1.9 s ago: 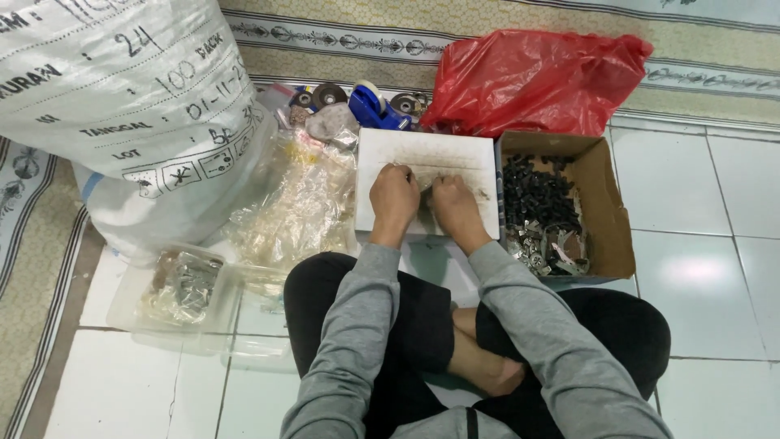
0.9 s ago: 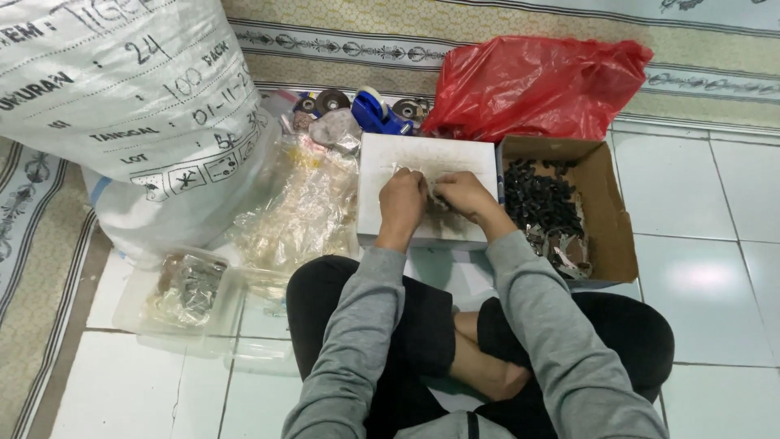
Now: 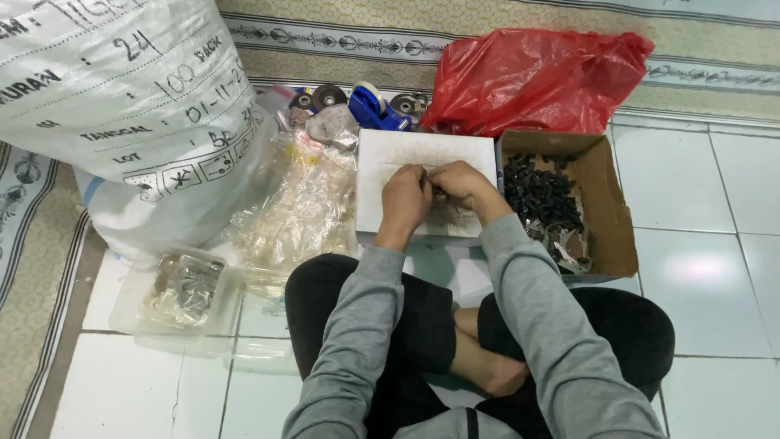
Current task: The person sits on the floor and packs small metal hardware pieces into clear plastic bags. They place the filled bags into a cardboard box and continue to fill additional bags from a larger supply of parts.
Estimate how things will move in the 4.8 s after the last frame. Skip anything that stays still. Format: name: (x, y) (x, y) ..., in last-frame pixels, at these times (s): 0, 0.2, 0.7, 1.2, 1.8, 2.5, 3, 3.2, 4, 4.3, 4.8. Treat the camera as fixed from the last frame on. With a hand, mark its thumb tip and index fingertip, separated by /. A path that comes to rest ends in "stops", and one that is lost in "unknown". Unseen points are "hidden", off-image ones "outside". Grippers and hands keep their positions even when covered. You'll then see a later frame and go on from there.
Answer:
small clear plastic bag: (441, 207) (442, 208) (441, 207) (439, 204) (437, 197) (429, 195) (436, 194) (437, 190) (438, 203) (446, 194) (432, 185)
small silver metal pieces: hidden hidden hidden (424, 175) (445, 192) (444, 187) (442, 183) (452, 163) hidden hidden hidden
right hand: (429, 184)/(428, 179) (428, 177)/(428, 177) (431, 192)/(430, 188) (431, 181)/(423, 177) (443, 202)/(458, 176) (439, 192)/(441, 188) (458, 172)/(456, 170) (457, 164)/(455, 162) (428, 174)/(426, 168) (441, 205)/(474, 186) (444, 194)/(446, 191)

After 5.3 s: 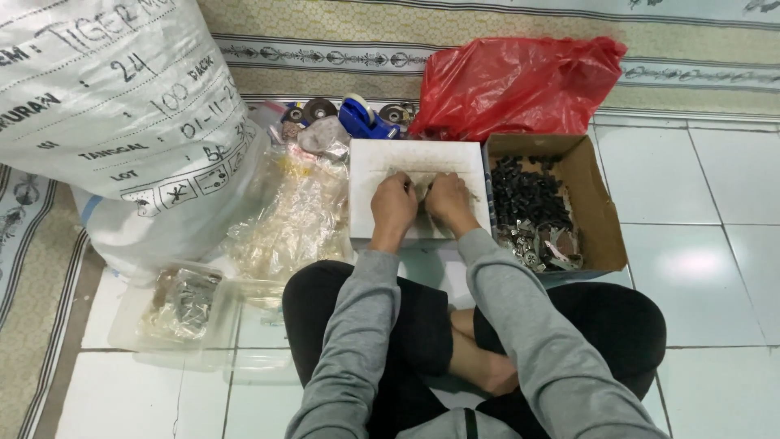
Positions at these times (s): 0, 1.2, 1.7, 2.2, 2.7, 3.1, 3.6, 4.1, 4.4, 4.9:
small silver metal pieces: hidden (442, 211) (438, 215) (428, 188) (435, 196) (441, 205) hidden hidden hidden hidden
right hand: (439, 191)/(438, 188) (443, 216)/(444, 204) (444, 219)/(443, 212) (428, 198)/(433, 183) (438, 199)/(440, 195) (436, 218)/(442, 204) (442, 211)/(444, 207) (426, 196)/(432, 188) (419, 186)/(421, 179) (434, 185)/(433, 183)

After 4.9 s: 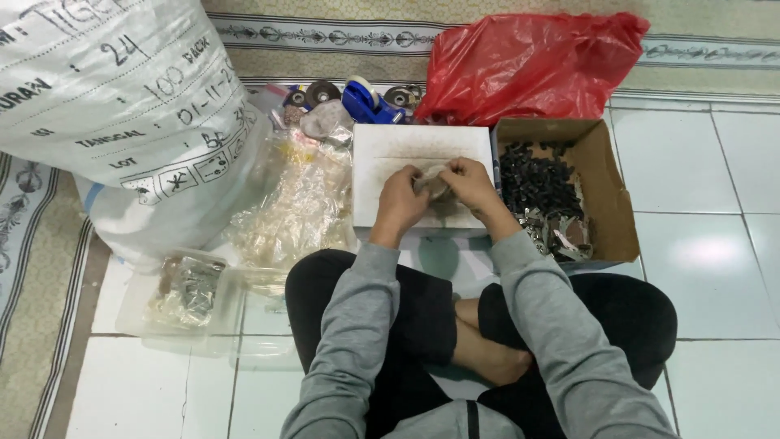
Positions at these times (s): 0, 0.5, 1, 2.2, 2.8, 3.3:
small clear plastic bag: (433, 185) (441, 200) (421, 176) (425, 182) (428, 192) (428, 210)
left hand: (426, 190)/(420, 176) (441, 200)/(438, 193) (425, 201)/(414, 181) (422, 212)/(422, 205) (416, 216)/(416, 210) (409, 219)/(416, 207)
right hand: (442, 175)/(442, 173) (447, 191)/(448, 186) (439, 191)/(437, 181) (449, 215)/(452, 210) (444, 222)/(444, 214) (423, 208)/(407, 188)

